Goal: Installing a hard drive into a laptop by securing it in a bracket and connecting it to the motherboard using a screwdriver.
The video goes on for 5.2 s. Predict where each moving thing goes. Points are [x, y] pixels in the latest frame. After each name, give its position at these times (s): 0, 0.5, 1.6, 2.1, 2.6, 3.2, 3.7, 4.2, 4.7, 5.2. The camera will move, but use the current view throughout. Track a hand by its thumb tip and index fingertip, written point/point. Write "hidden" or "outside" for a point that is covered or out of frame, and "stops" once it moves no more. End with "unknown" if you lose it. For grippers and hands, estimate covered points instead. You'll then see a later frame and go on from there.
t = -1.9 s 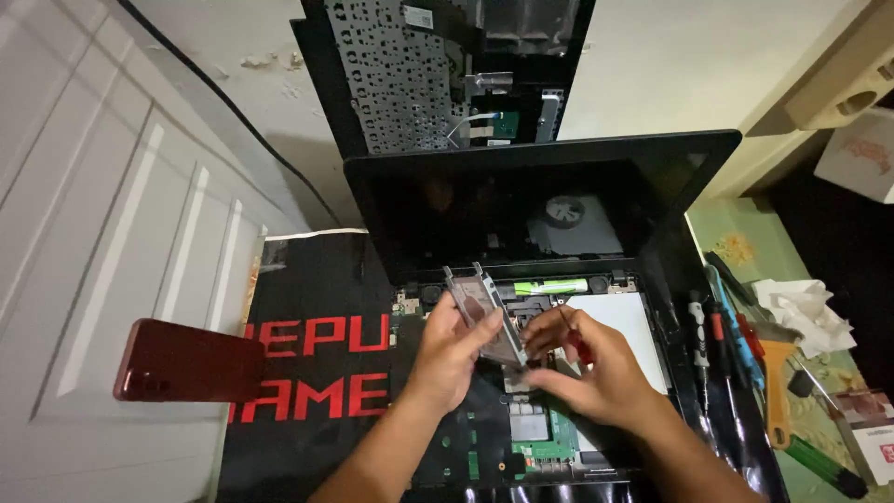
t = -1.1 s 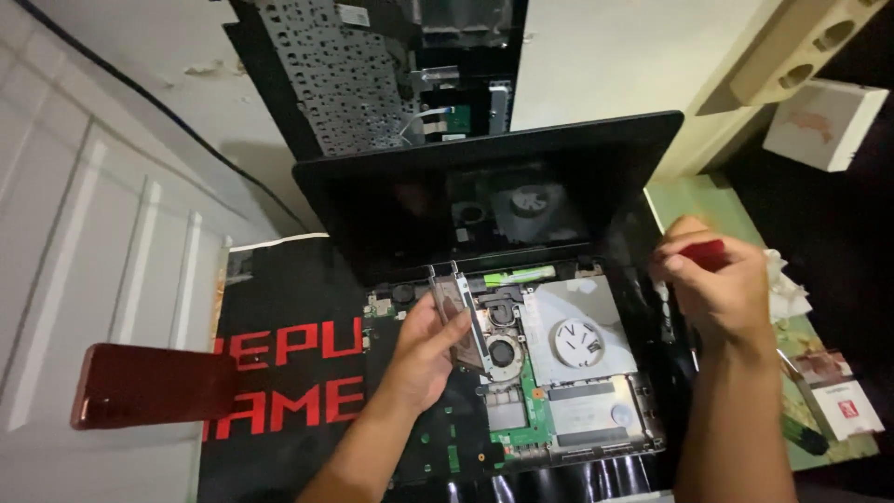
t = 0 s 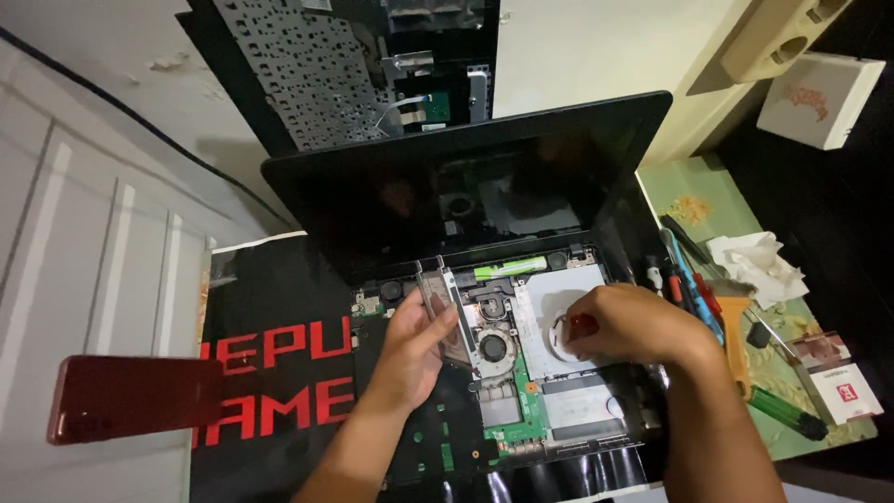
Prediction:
hard drive in metal bracket: [447, 313] [448, 310] [466, 386] [465, 379] [460, 369] [443, 376] [445, 378] [450, 374] [437, 371] [442, 375]
red-handled screwdriver: [583, 324] [584, 323] [542, 326] [526, 346] [537, 331] [536, 281] [524, 281] [521, 281] [523, 312] [518, 316]
left hand: [458, 306]/[451, 292] [454, 305]/[450, 293] [473, 313]/[489, 322] [469, 309]/[469, 326] [456, 300]/[466, 306] [453, 296]/[469, 315] [459, 299]/[475, 317] [463, 301]/[474, 319] [452, 297]/[453, 318] [459, 306]/[464, 324]
right hand: [573, 359]/[581, 348] [577, 351]/[582, 340] [492, 332]/[496, 283] [485, 324]/[484, 289] [498, 319]/[496, 282] [549, 288]/[557, 266] [530, 291]/[537, 250] [524, 293]/[531, 258] [505, 321]/[512, 314] [494, 324]/[488, 314]

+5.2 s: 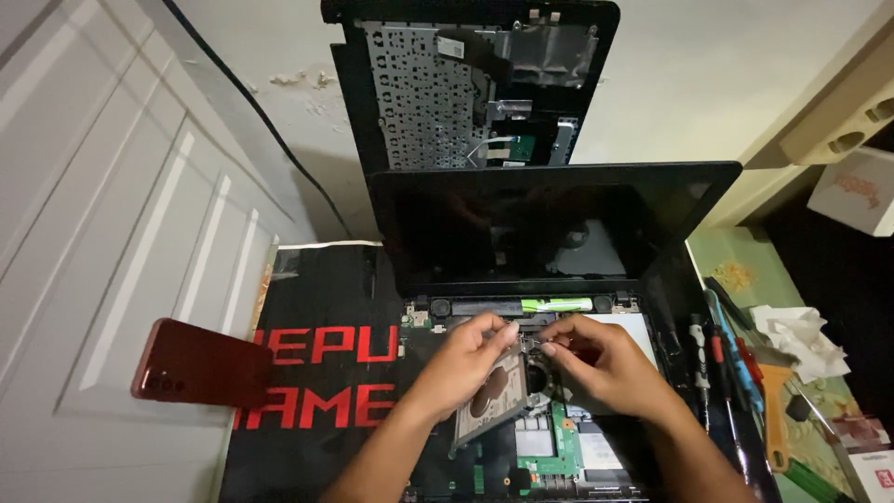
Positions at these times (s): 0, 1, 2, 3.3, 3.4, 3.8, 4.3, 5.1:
hard drive in metal bracket: [492, 393] [508, 396] [493, 326] [481, 313] [480, 313] [486, 314] [494, 318] [469, 307]
left hand: [517, 330]/[517, 348] [521, 332]/[521, 351] [503, 324]/[503, 293] [515, 327]/[459, 266] [517, 326]/[459, 265] [523, 332]/[467, 265] [529, 341]/[473, 269] [507, 323]/[443, 259]
right hand: [546, 352]/[539, 342] [541, 352]/[522, 338] [558, 364]/[542, 347] [545, 366]/[528, 348] [544, 366]/[529, 347] [548, 371]/[531, 350] [555, 380]/[543, 367] [564, 342]/[562, 334]

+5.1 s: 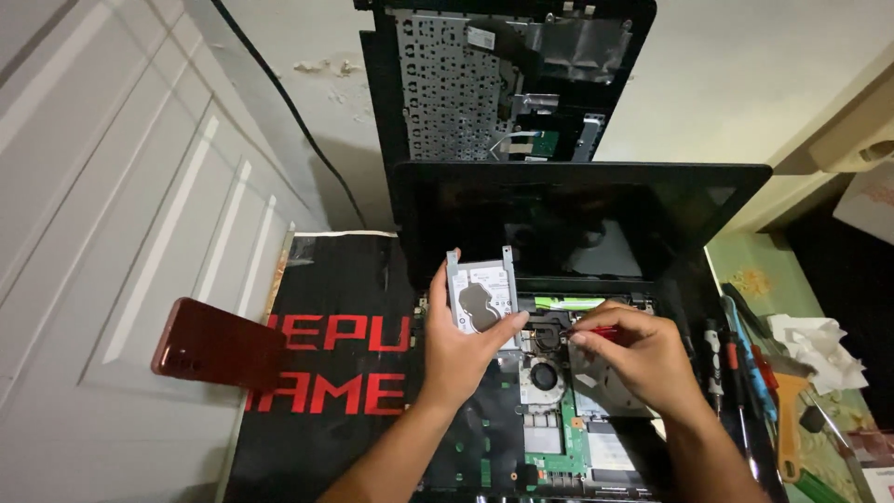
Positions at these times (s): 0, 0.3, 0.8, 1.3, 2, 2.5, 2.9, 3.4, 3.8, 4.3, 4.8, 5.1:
right hand: [575, 340]/[574, 332] [582, 330]/[570, 332] [580, 354]/[572, 339] [582, 350]/[576, 333] [586, 348]/[576, 340] [583, 345]/[580, 332] [587, 340]/[571, 338] [588, 348]/[583, 341] [598, 339]/[592, 336] [596, 341]/[587, 334] [596, 344]/[588, 340] [594, 348]/[589, 339]

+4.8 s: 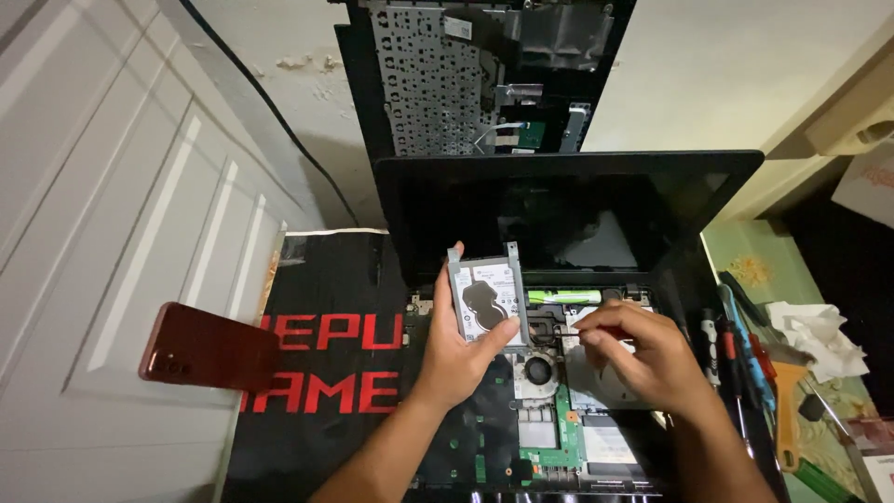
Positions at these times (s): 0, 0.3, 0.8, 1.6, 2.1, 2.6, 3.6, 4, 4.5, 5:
right hand: [587, 337]/[580, 333] [585, 342]/[580, 332] [582, 347]/[586, 336] [578, 347]/[572, 336] [577, 347]/[571, 335] [576, 350]/[571, 334] [576, 357]/[573, 333] [577, 351]/[571, 332] stops

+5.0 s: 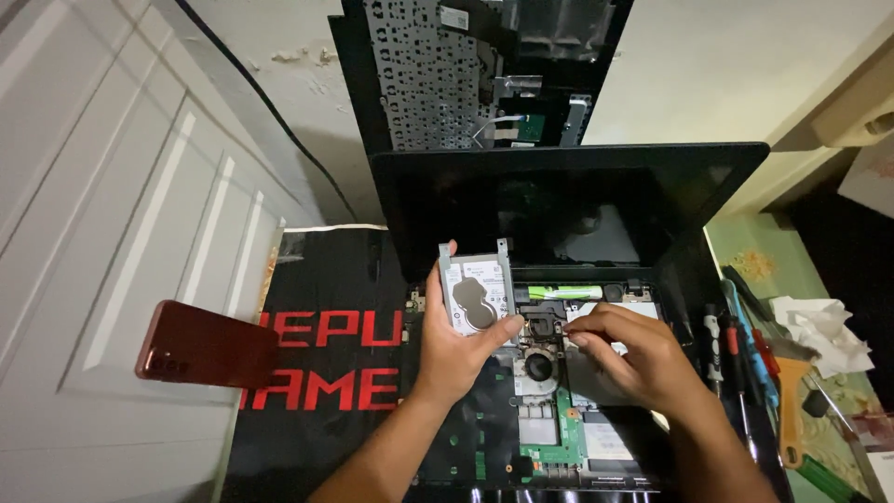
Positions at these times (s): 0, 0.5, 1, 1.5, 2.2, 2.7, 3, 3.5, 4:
hard drive in metal bracket: [476, 295] [480, 297] [484, 302] [482, 298] [480, 298] [476, 295] [478, 296] [482, 300] [502, 318]
red-handled screwdriver: [581, 334] [588, 340] [595, 343] [590, 339] [594, 340] [590, 337] [582, 340] [602, 350] [603, 359]
left hand: [516, 321]/[454, 246] [516, 323]/[458, 247] [522, 327]/[459, 250] [518, 323]/[458, 248] [518, 324]/[459, 248] [513, 320]/[451, 247] [516, 321]/[453, 247] [514, 324]/[465, 250] [521, 337]/[498, 272]
right hand: [575, 341]/[567, 334] [581, 354]/[578, 341] [579, 357]/[579, 342] [581, 356]/[573, 334] [579, 348]/[574, 344] [582, 349]/[574, 335] [574, 340]/[584, 359] [577, 366]/[596, 341] [586, 382]/[657, 328]

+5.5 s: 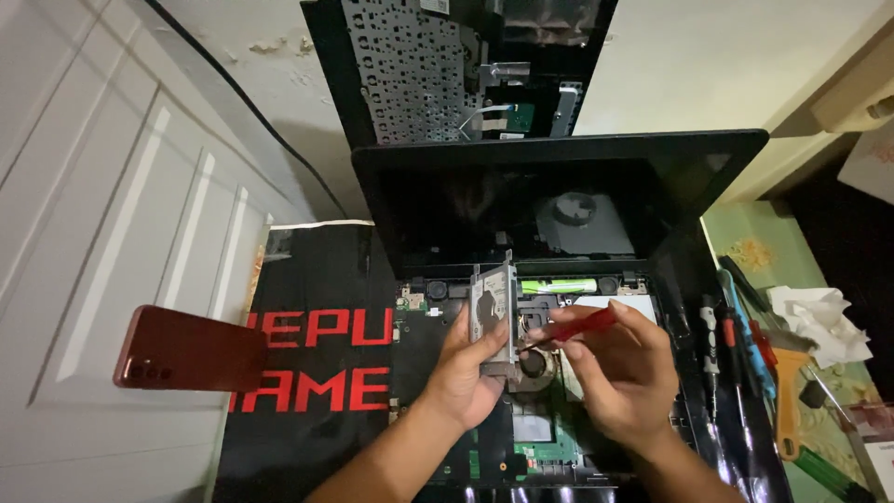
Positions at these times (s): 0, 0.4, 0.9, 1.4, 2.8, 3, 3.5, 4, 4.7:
red-handled screwdriver: [576, 327] [581, 340] [590, 333] [613, 325] [605, 374] [605, 374] [602, 374] [596, 395] [570, 398]
left hand: [507, 325]/[505, 297] [511, 326]/[503, 295] [516, 332]/[509, 297] [515, 331]/[507, 300] [497, 346]/[500, 302] [492, 349]/[496, 268] [504, 351]/[488, 264] [507, 353]/[493, 266] [510, 343]/[495, 281]
right hand: [572, 351]/[607, 306] [572, 358]/[612, 325] [578, 353]/[620, 309] [606, 345]/[618, 306] [565, 343]/[559, 336] [564, 343]/[560, 335] [562, 343]/[557, 336] [551, 363]/[545, 353] [532, 366]/[528, 351]

